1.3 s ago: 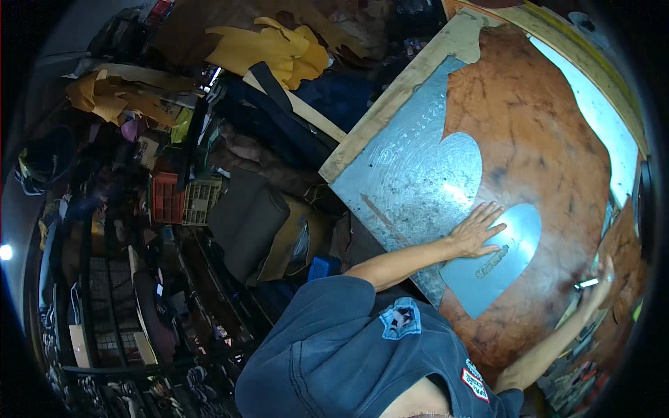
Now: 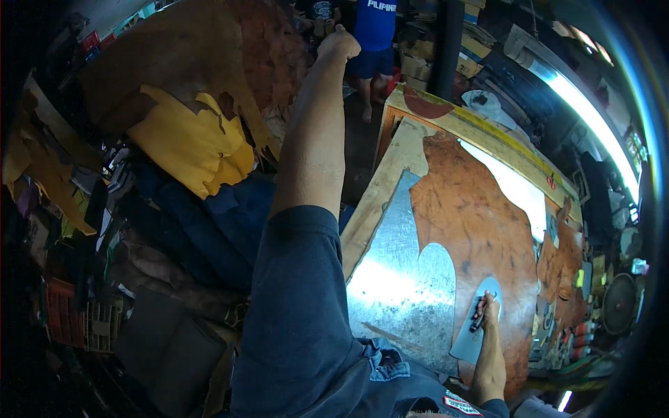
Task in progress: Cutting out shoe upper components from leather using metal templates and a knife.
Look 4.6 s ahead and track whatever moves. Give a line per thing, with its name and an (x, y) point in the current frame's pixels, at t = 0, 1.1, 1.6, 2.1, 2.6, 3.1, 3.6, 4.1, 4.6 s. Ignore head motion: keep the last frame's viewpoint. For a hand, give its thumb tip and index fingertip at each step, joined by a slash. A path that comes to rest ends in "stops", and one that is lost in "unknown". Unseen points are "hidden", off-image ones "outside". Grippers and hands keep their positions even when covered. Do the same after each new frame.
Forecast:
left hand: (348, 54)/(333, 28) (349, 53)/(335, 27) (339, 49)/(328, 24) (349, 49)/(338, 23) (349, 52)/(337, 38) (355, 62)/(354, 53) (357, 112)/(353, 100) (357, 216)/(363, 184) (393, 287)/(390, 272)

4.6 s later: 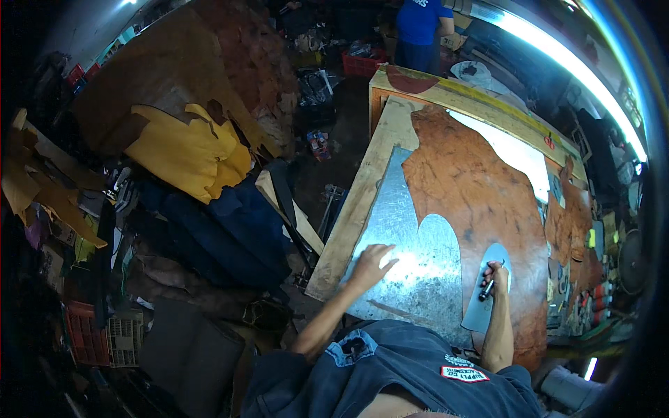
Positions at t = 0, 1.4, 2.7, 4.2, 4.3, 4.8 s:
metal shoe upper template: (486, 287) (486, 287) (471, 291) (464, 300) stops
dark-handled cutting knife: (488, 287) (487, 286) (490, 315) (492, 319) (493, 317) (494, 313)
left hand: (396, 262)/(393, 248) (403, 277)/(400, 259) (463, 297)/(455, 286) (265, 242)/(261, 229) (237, 233)/(224, 223) (191, 218)/(175, 208)
right hand: (493, 262)/(490, 264) (490, 259)/(488, 264) (497, 291)/(493, 286) (504, 318)/(498, 320) (504, 316)/(498, 317) (492, 294)/(486, 294)

